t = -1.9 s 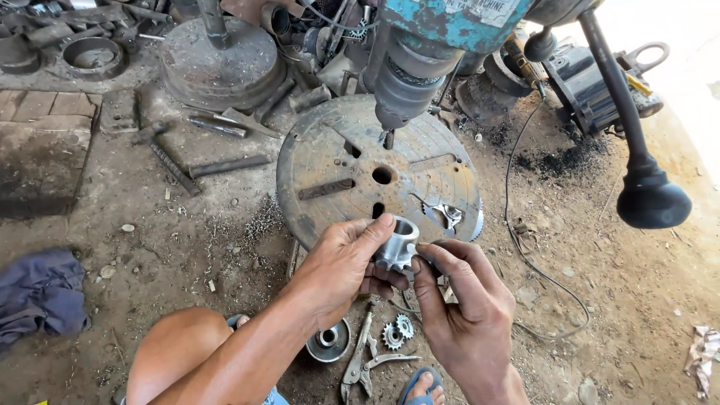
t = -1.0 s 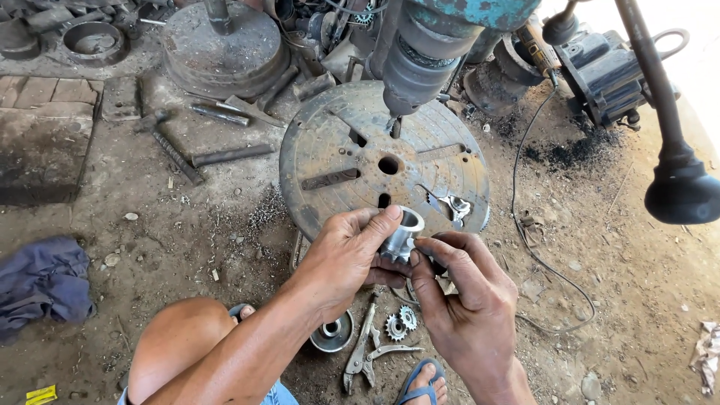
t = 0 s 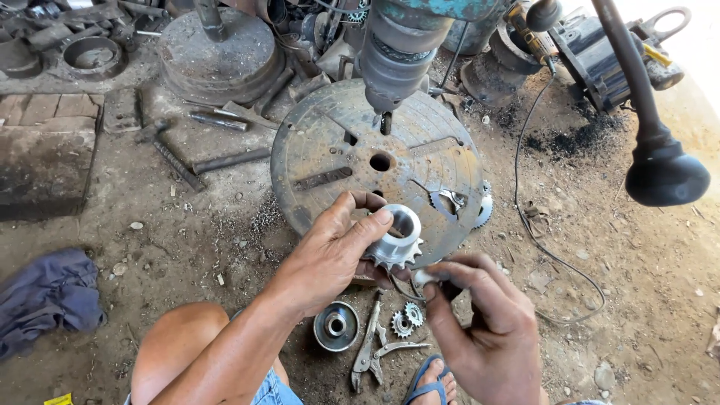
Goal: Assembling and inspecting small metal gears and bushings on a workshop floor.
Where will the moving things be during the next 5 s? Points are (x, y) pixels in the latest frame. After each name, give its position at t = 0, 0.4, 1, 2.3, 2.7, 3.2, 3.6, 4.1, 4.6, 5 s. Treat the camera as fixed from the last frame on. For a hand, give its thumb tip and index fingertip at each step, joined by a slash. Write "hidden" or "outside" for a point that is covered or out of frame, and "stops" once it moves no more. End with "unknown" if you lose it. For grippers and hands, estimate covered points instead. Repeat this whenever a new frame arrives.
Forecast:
small silver sprocket with hub: (396, 237) (390, 231) (387, 246) (404, 278) (409, 278) (413, 271) (413, 258) (405, 246) (412, 256) (412, 259)
small white chalk piece: (422, 277) (401, 308) (411, 307) (438, 306) (443, 304) (451, 285) (462, 274) (457, 273) (456, 266) (444, 245)
left hand: (389, 214)/(387, 214) (385, 216)/(389, 205) (380, 224)/(392, 213) (413, 273)/(422, 255) (415, 277)/(426, 252) (414, 274)/(419, 245) (406, 255)/(410, 231) (397, 239)/(398, 221) (407, 255)/(406, 229) (404, 254)/(399, 234)
right hand: (426, 289)/(421, 271) (403, 319)/(398, 266) (412, 316)/(411, 264) (440, 311)/(424, 258) (445, 306)/(433, 257) (456, 294)/(451, 272) (468, 284)/(464, 272) (463, 281)/(460, 271) (462, 275)/(459, 262) (450, 250)/(441, 240)

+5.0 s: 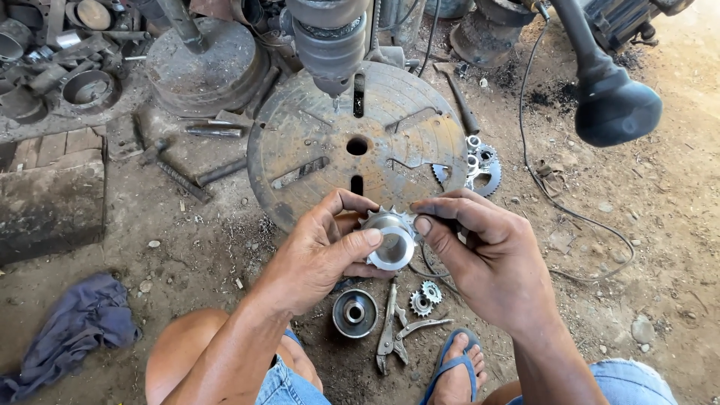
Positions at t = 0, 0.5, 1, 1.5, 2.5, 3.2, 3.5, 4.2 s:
small silver sprocket with hub: (389, 239) (393, 239) (392, 241) (391, 242) (394, 239) (392, 248) (393, 302) (357, 282)
small white chalk piece: (413, 219) (410, 224) (407, 227) (405, 230) (427, 263) (539, 223) (642, 217) outside
left hand: (378, 234)/(375, 214) (385, 251)/(382, 217) (386, 256)/(384, 218) (386, 258)/(384, 220) (384, 253)/(384, 217) (384, 257)/(376, 223) (392, 297)/(387, 285) (356, 277)/(346, 275)
right hand: (418, 224)/(409, 214) (418, 229)/(410, 220) (415, 235)/(409, 226) (415, 237)/(409, 227) (435, 270)/(426, 260) (550, 229)/(549, 218) (657, 218)/(659, 210) outside

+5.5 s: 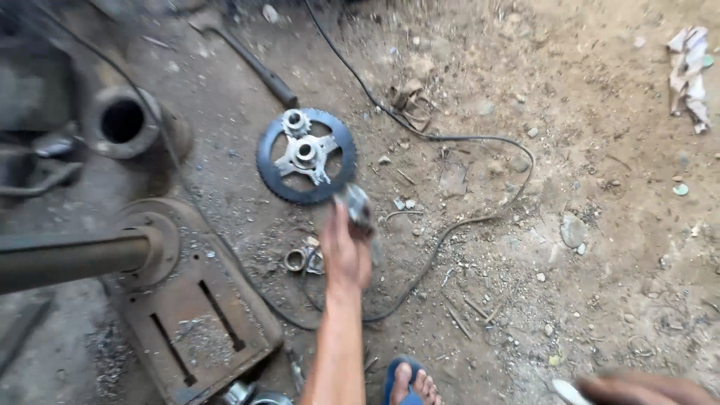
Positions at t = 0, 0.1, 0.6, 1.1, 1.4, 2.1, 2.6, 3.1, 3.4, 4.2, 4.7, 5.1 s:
small silver sprocket with hub: (357, 209) (362, 263) hidden hidden hidden hidden hidden hidden hidden hidden hidden hidden
small white chalk piece: (528, 383) (525, 376) outside hidden hidden hidden hidden hidden hidden hidden outside outside
left hand: (341, 201)/(350, 193) (339, 258)/(362, 246) unknown

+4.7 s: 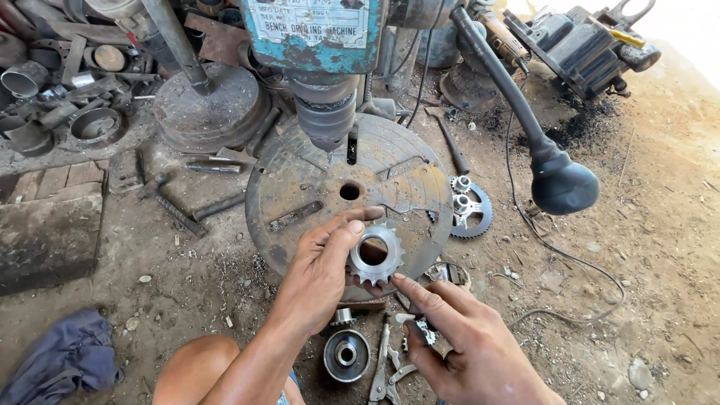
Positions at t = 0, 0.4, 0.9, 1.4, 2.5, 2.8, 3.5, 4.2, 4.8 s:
small silver sprocket with hub: (375, 253) (380, 262) (381, 256) (379, 256) (401, 285) (415, 287) (428, 288) (424, 285) (409, 273)
small white chalk piece: (404, 318) (415, 313) (404, 334) (410, 328) (438, 315) (468, 283) (446, 280) (448, 297) (454, 280)
left hand: (358, 224)/(387, 216) (366, 239)/(392, 223) (367, 231)/(387, 221) (365, 232)/(386, 222) (398, 273)/(409, 257) (405, 295)/(408, 263) (425, 309)/(423, 269) (418, 303)/(417, 268) (395, 278)/(392, 249)
right hand: (408, 331)/(395, 276) (417, 324)/(408, 270) (407, 341)/(387, 292) (411, 340)/(396, 279) (440, 326)/(423, 263) (471, 297)/(467, 283) (458, 297)/(450, 279) (458, 314)/(449, 296) (464, 294)/(456, 277)

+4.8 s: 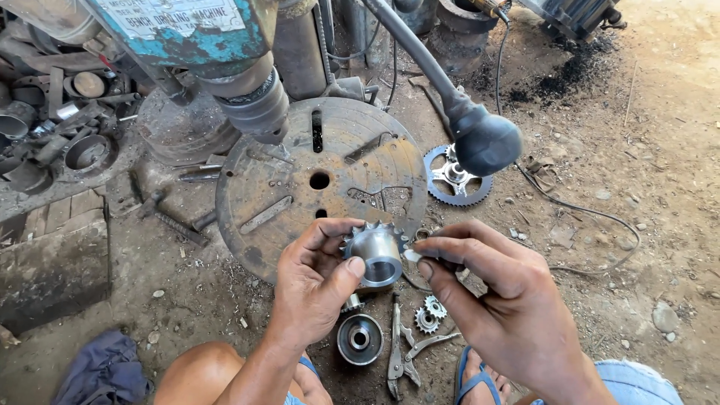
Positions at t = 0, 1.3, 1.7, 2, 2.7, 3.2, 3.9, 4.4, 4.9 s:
small silver sprocket with hub: (377, 254) (380, 257) (381, 261) (381, 260) (424, 325) (379, 322) hidden hidden hidden
small silver sprocket with hub: (452, 153) (452, 153) (452, 153) (452, 153) (452, 153) (452, 153) (452, 153) (455, 151) (521, 217)
small white chalk piece: (412, 255) (409, 272) (398, 250) (400, 261) (666, 188) (680, 203) outside hidden hidden
left hand: (360, 261)/(358, 232) (369, 265)/(367, 235) (370, 267)/(370, 237) (372, 269)/(370, 237) (426, 324)/(423, 307) (387, 316)/(377, 309) (454, 207)/(445, 205) (456, 159)/(446, 152) (515, 214)/(513, 206)
right hand: (424, 269)/(414, 252) (424, 278)/(405, 264) (409, 259)/(394, 243) (410, 274)/(395, 259) (696, 190)/(679, 188) (692, 197)/(691, 200) (513, 352)/(519, 362) unknown

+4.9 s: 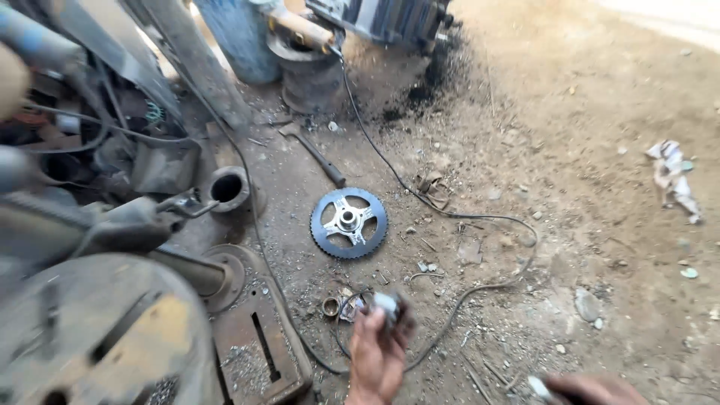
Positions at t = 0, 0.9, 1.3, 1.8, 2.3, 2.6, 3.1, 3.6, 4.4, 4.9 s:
small silver sprocket with hub: (386, 308) outside outside outside outside outside outside outside outside outside
left hand: (378, 306)/(379, 290) outside outside outside outside outside outside outside outside outside

